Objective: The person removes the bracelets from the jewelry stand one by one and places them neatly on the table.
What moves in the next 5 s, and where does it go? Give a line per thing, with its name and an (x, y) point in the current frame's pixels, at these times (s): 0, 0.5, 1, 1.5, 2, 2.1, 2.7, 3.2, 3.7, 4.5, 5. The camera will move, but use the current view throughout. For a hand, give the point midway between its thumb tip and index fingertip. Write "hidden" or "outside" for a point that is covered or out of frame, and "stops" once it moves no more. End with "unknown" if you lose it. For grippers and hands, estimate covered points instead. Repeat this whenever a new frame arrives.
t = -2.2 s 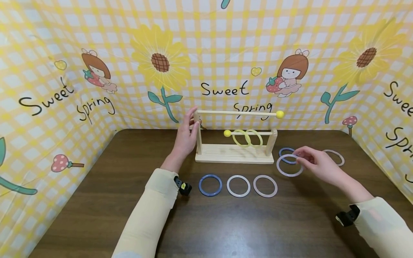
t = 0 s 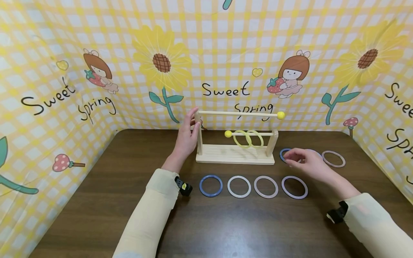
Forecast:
yellow bracelet: (243, 139) (243, 139) (243, 139) (242, 139) (238, 140) (236, 140) (229, 138) (230, 142) (242, 149) (280, 152) (299, 156)
right hand: (276, 160) (255, 150) (246, 144) (242, 141) (237, 141) (235, 141) (228, 141) (231, 144) (242, 149) (280, 150) (300, 153)

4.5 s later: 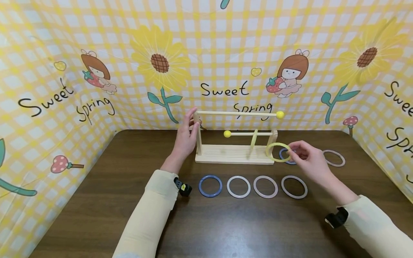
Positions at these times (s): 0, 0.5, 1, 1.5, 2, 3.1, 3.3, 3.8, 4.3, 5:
yellow bracelet: (279, 152) (298, 156) (315, 162) (317, 170) (321, 180) (320, 187) stops
right hand: (280, 150) (299, 153) (315, 157) (315, 163) (315, 170) (310, 178) (310, 176) (293, 166) (266, 163) (247, 150)

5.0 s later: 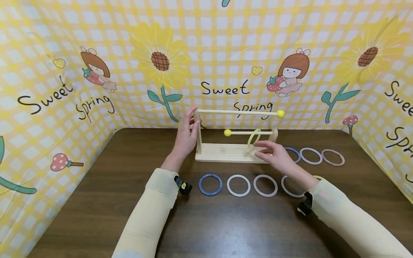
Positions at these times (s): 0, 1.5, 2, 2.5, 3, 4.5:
pale yellow bracelet: (254, 138) (246, 139) (235, 139) (230, 138) (230, 138) (280, 149)
right hand: (247, 149) (238, 146) (229, 145) (225, 144) (228, 144) (281, 147)

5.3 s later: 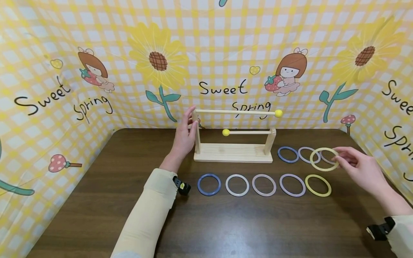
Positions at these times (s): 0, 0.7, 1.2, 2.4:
pale yellow bracelet: (325, 159) (340, 176) (346, 181) hidden
right hand: (325, 153) (337, 166) (342, 172) unknown

